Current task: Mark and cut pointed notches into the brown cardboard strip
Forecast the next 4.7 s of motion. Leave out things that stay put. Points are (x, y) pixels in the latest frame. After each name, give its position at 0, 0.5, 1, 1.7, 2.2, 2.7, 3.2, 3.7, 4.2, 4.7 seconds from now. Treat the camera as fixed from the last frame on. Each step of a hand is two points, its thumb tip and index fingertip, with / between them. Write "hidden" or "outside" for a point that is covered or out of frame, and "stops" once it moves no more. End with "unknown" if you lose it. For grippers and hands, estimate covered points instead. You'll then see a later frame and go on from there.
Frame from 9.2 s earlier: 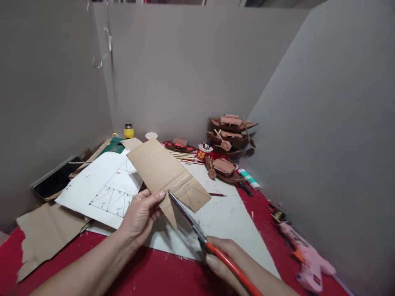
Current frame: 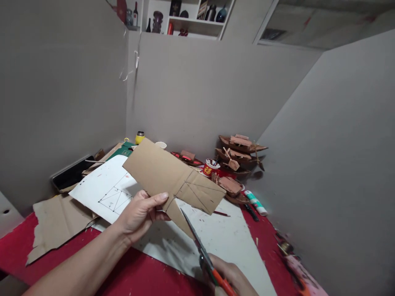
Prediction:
brown cardboard strip: (170, 178) (176, 184) (179, 190) (173, 181) (193, 218) (199, 218) (200, 203) (173, 158) (187, 147) (197, 151)
scissors with orange and green handles: hidden hidden (211, 261) (238, 231) (242, 233) (246, 237) (250, 240) (226, 244) (214, 242) (221, 241)
left hand: (170, 195)/(172, 194) (179, 204)/(179, 203) (178, 206)/(180, 202) (172, 199)/(176, 196) (195, 227)/(195, 220) (197, 225)/(196, 230) (204, 240)/(200, 234) (185, 198)/(181, 194) (201, 189)/(197, 185) (215, 194)/(210, 194)

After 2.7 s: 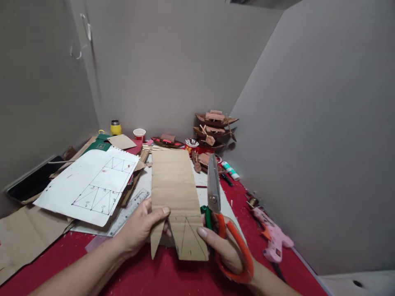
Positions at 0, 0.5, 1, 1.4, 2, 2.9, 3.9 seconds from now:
brown cardboard strip: (175, 200) (175, 186) (138, 146) (150, 131) (163, 134) (165, 137) (162, 143)
scissors with orange and green handles: (217, 206) (221, 208) (200, 217) (192, 217) (197, 215) stops
left hand: (173, 207)/(173, 212) (180, 219)/(178, 214) (154, 185)/(152, 182) (168, 173)/(166, 169) (184, 175)/(181, 176) (187, 181)/(183, 186) (183, 177)/(178, 178)

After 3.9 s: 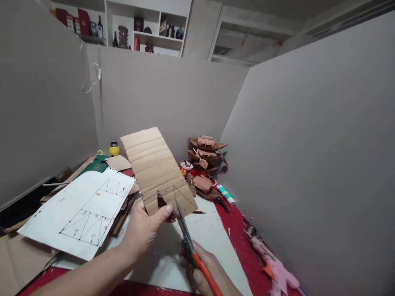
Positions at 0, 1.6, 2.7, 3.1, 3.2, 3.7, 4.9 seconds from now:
brown cardboard strip: (157, 169) (154, 172) (155, 172) (152, 173) (156, 174) (157, 178) (161, 182)
left hand: (175, 205)/(171, 204) (170, 200)/(165, 195) (172, 202)/(168, 203) (165, 195)/(163, 190) (167, 198)/(165, 193) (169, 200)/(168, 196) (175, 209)/(174, 208)

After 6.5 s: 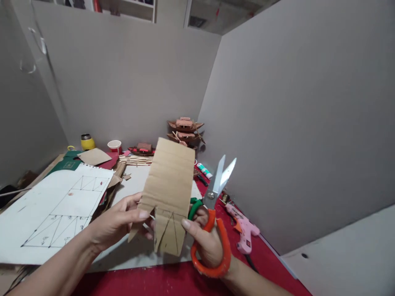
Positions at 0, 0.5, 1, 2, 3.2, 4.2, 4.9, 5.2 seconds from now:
brown cardboard strip: (169, 189) (172, 182) (126, 150) (126, 155) (126, 159) (125, 160) (129, 159) (137, 154)
scissors with orange and green handles: (209, 206) (205, 203) (175, 220) (168, 232) (170, 232) (170, 234) (170, 236) (173, 231)
left hand: (151, 218)/(162, 203) (173, 226)/(172, 224) (140, 197)/(141, 194) (151, 200)/(144, 196) (148, 202)/(145, 196) (148, 202)/(145, 196) (151, 205)/(146, 192) (119, 247)/(139, 205)
right hand: (183, 217)/(176, 207) (180, 214)/(178, 215) (174, 241)/(163, 231) (171, 258)/(161, 247) (171, 255)/(164, 249) (173, 259)/(169, 254) (168, 257)/(171, 264) (169, 249)/(175, 258)

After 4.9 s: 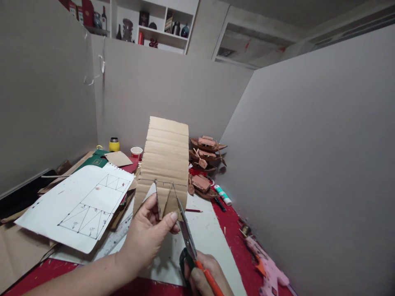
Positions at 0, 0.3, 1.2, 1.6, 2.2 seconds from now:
brown cardboard strip: (165, 165) (167, 163) (147, 179) (148, 179) (152, 183)
scissors with orange and green handles: (192, 251) (194, 246) (184, 256) (186, 259) (186, 259)
left hand: (183, 213)/(175, 199) (157, 243)/(171, 211) (153, 201)/(152, 191) (153, 201)/(152, 190) (157, 207)/(156, 196)
right hand: (192, 270)/(189, 281) (192, 264)/(193, 276) (184, 278)/(188, 284) (184, 277)/(193, 295) (185, 274)/(186, 291)

